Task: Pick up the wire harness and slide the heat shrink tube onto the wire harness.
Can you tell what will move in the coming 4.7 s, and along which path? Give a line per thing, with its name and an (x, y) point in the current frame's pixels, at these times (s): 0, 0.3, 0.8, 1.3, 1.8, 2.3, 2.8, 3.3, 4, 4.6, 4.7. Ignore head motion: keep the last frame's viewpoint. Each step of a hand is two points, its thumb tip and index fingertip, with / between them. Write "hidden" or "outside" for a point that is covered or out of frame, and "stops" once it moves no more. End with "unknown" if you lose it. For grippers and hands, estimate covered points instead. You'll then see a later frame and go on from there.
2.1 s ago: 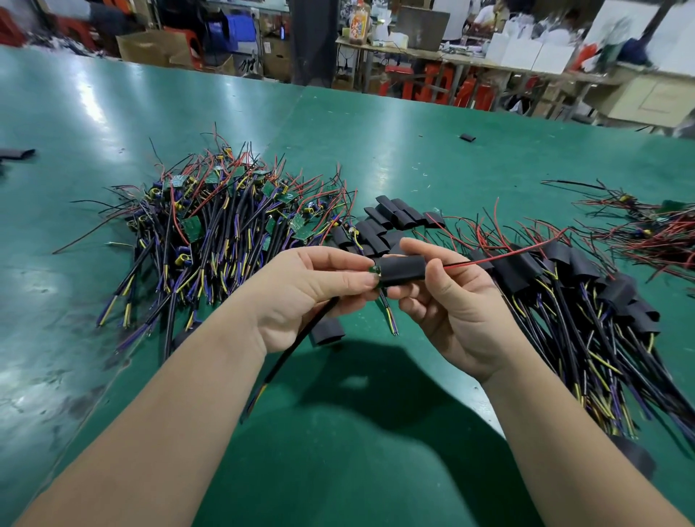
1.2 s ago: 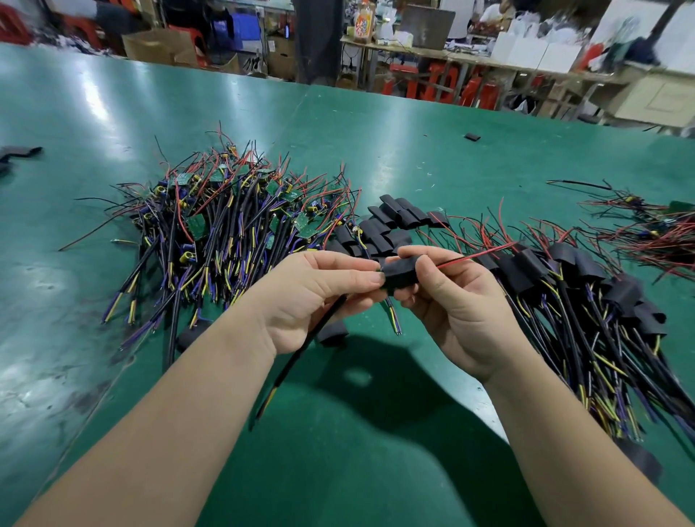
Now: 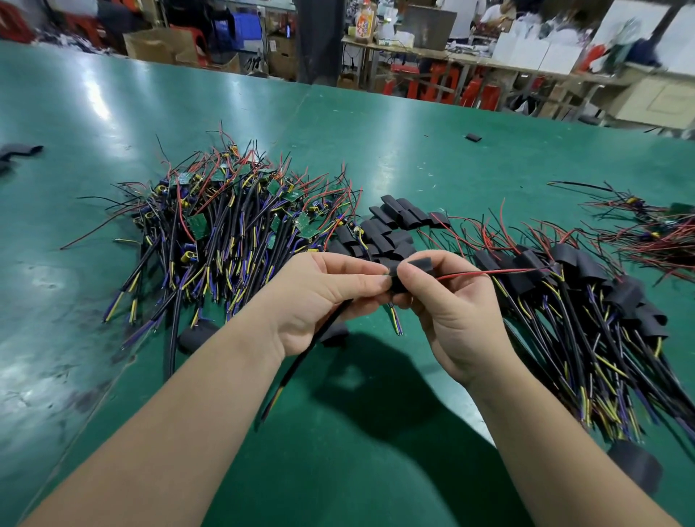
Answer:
wire harness with small circuit board: (393, 278) (382, 263) (381, 267) (394, 283) (393, 275) (396, 267) (386, 261) (395, 267) (418, 265) (556, 242) (554, 250)
black heat shrink tube: (413, 271) (402, 259) (399, 265) (415, 283) (415, 271) (416, 261) (401, 257) (411, 266) (428, 259) (553, 233) (551, 241)
left hand: (387, 283)/(389, 276) (377, 272)/(377, 262) (380, 275)/(380, 269) (392, 287)/(392, 285) (387, 280)/(393, 283) (386, 275)/(388, 274) (377, 263)/(381, 260) (382, 275)/(383, 264) (400, 276)/(398, 276) (293, 265)/(270, 250) (294, 266)/(274, 256)
right hand: (395, 272)/(404, 271) (422, 260)/(410, 244) (422, 259)/(401, 255) (418, 255)/(416, 273) (410, 295)/(409, 259) (413, 265)/(412, 238) (426, 255)/(402, 240) (424, 275)/(420, 247) (428, 259)/(423, 225) (548, 246)/(553, 227) (548, 259)/(546, 240)

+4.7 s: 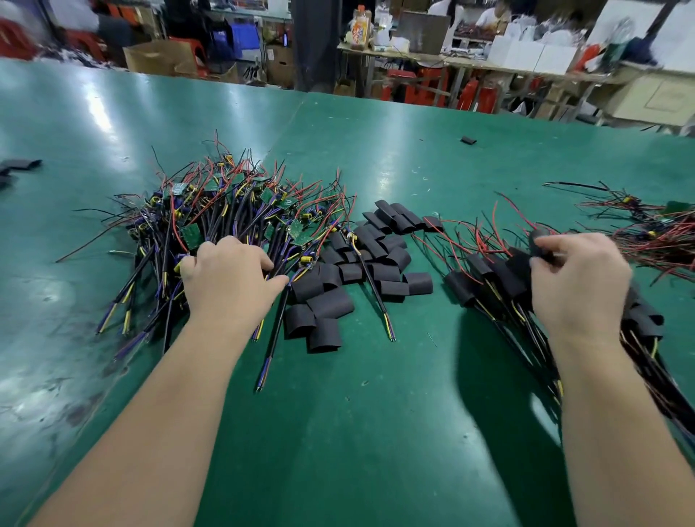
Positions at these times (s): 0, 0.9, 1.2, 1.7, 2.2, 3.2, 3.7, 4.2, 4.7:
wire harness with small circuit board: (544, 252) (554, 274) stops
black heat shrink tube: (541, 243) (556, 259) stops
wire harness with small circuit board: hidden (385, 244) (396, 272) (384, 274) (392, 275) (351, 267) (337, 262) (336, 263) (346, 278)
black heat shrink tube: (331, 303) (331, 303) (331, 303) (331, 303) (331, 303) (331, 303) (355, 326) (411, 290) (489, 249)
left hand: (287, 274)/(268, 264) (340, 253)/(340, 244) (372, 276)/(375, 262) (364, 278)/(370, 270) (376, 269)/(374, 275) (341, 276)/(341, 282) (326, 271)/(327, 277) (322, 272)/(327, 280) (327, 286)/(331, 300)
right hand: (540, 261)/(538, 242) (375, 291)/(375, 264) (387, 285)/(383, 255) (388, 282)/(385, 257) (406, 267)/(398, 258) (366, 300)/(360, 269) (355, 344)/(371, 330) (402, 304)/(398, 290) (485, 242)/(472, 249)

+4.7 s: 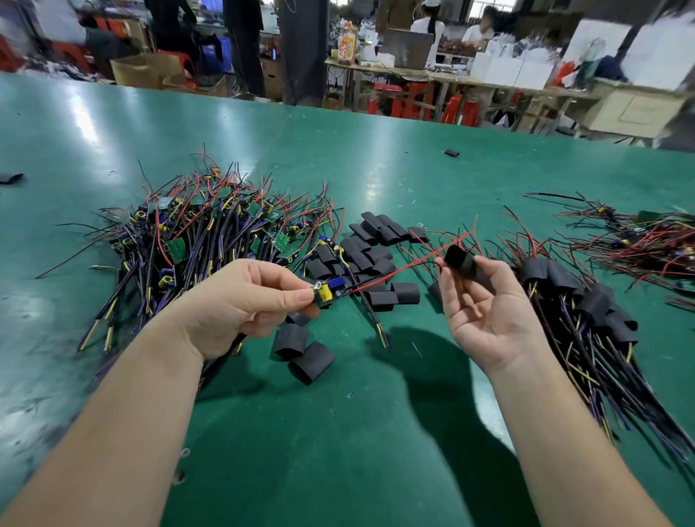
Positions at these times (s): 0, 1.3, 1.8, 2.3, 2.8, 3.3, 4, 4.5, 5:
wire harness with small circuit board: (329, 290) (330, 295) (352, 289) (353, 289) (354, 301) (347, 305) (507, 268) hidden hidden
black heat shrink tube: (463, 262) (467, 254) (397, 272) (393, 277) (384, 289) (362, 298) (500, 259) hidden hidden
wire harness with small circuit board: hidden hidden hidden hidden hidden hidden hidden (300, 215) (377, 296)
left hand: (310, 299)/(314, 312) (312, 303)/(314, 313) (338, 305)/(333, 309) (334, 301)/(336, 308) (343, 322)/(340, 320) (340, 309)/(334, 312) (266, 282)/(247, 262) (263, 248)/(265, 253) (350, 295)/(354, 284)
right hand: (465, 253)/(452, 260) (479, 244)/(445, 247) (393, 284)/(387, 264) (393, 291)/(385, 271) (382, 305)/(376, 279) (368, 311)/(358, 282) (506, 274)/(504, 264) (456, 285)/(447, 285) (379, 299)/(377, 280)

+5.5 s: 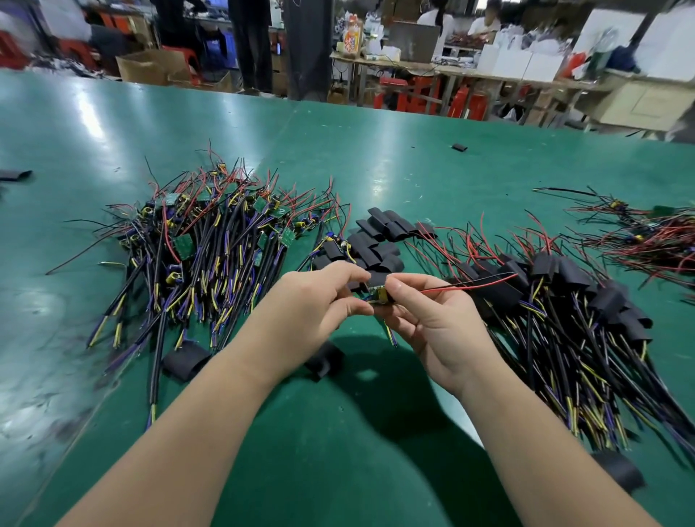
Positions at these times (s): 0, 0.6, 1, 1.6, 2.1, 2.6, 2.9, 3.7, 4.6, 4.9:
wire harness with small circuit board: (380, 293) (334, 256) (331, 265) (328, 264) (345, 281) (342, 277) (366, 285) (374, 280) (378, 294) (381, 299)
black heat shrink tube: (324, 359) (346, 356) (398, 345) (423, 301) (495, 248) (484, 241) (404, 269) (410, 269) (405, 284) (409, 289)
left hand: (369, 300)/(368, 280) (317, 270)/(318, 283) (317, 278)/(322, 292) (311, 277)/(320, 294) (328, 289)/(335, 306) (323, 286)/(334, 303) (352, 297)/(358, 315) (359, 291)/(369, 306) (370, 303)/(371, 321) (374, 306)/(374, 327)
right hand: (388, 286)/(388, 280) (329, 355)/(322, 340) (376, 357)/(389, 341) (415, 309)/(414, 283) (502, 238)/(492, 243) (496, 241)/(482, 230) (407, 276)/(405, 261) (409, 288)/(410, 257) (408, 300)/(408, 275) (413, 301)/(415, 263)

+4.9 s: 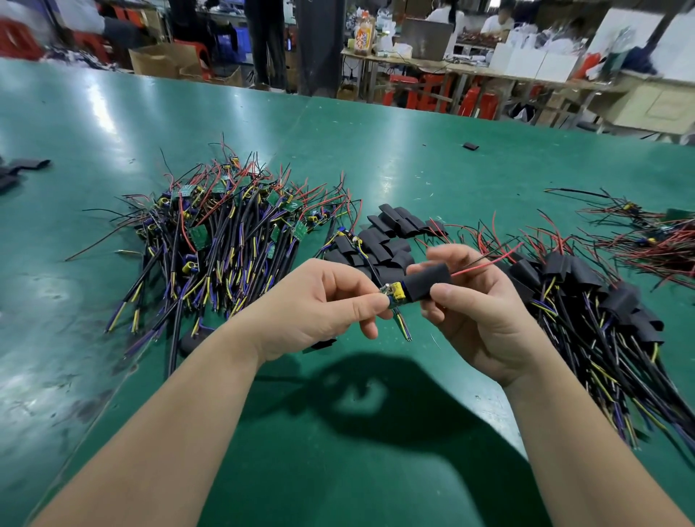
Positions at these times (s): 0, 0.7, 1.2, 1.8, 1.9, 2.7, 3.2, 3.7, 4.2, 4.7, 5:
wire harness with small circuit board: (396, 292) (383, 288) (373, 284) (516, 251) (545, 253) hidden hidden hidden hidden hidden hidden
black heat shrink tube: (427, 281) (403, 283) (387, 280) (511, 240) (539, 243) hidden hidden hidden hidden hidden hidden
wire harness with small circuit board: hidden hidden hidden hidden hidden hidden (438, 236) (399, 275) (395, 283) (347, 247) (346, 243)
left hand: (389, 299)/(389, 320) (389, 304)/(382, 318) (377, 285)/(370, 305) (287, 244)/(293, 237) (267, 251)/(256, 229) (263, 242)/(254, 245) (322, 233)/(323, 236) (367, 272)/(375, 271) (373, 280)/(382, 269) (331, 252)/(339, 264) (329, 247)/(339, 261)
right hand: (428, 295)/(432, 257) (408, 296)/(388, 265) (404, 279)/(391, 243) (504, 238)/(521, 218) (532, 247)/(543, 242) (471, 274)/(463, 268) (434, 268)/(426, 223) (405, 278)/(394, 267) (406, 295)/(401, 276) (390, 248)/(381, 243) (368, 264)/(378, 259)

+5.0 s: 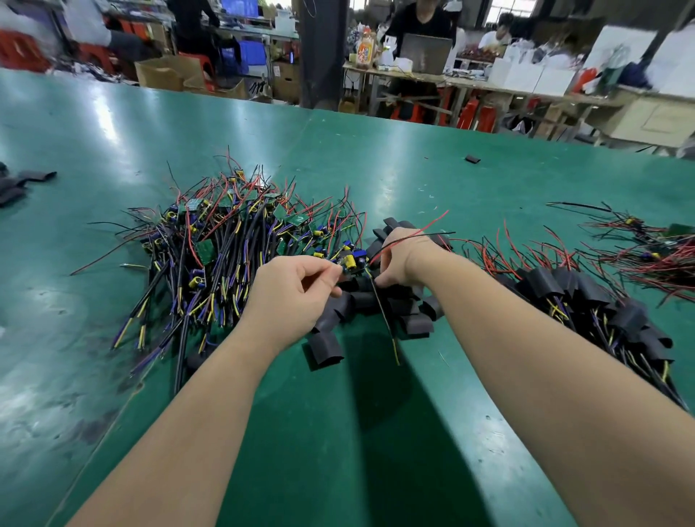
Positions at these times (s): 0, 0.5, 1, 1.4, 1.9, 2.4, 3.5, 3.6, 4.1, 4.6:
wire harness with small circuit board: (354, 260) (353, 259) (349, 258) (347, 261) (351, 262) (356, 263) (370, 297) (373, 296) (395, 291) (396, 283)
black heat shrink tube: hidden hidden (449, 310) (468, 288) (518, 251) (513, 240) (517, 258) (501, 270) (429, 283) (431, 284)
left hand: (337, 263)/(347, 278) (334, 265)/(345, 280) (330, 263)/(342, 277) (327, 268)/(342, 282) (332, 269)/(348, 285) (337, 271)/(352, 287) (352, 299)/(356, 322) (354, 300)/(362, 320) (375, 298)/(389, 310) (374, 289)/(387, 301)
right hand: (374, 279)/(384, 273) (379, 287)/(395, 276) (426, 304)/(459, 333) (460, 290)/(458, 272) (547, 253)/(522, 246) (528, 243)/(523, 242) (495, 255)/(523, 239) (483, 270)/(504, 246) (432, 280)/(433, 271) (424, 299)/(422, 269)

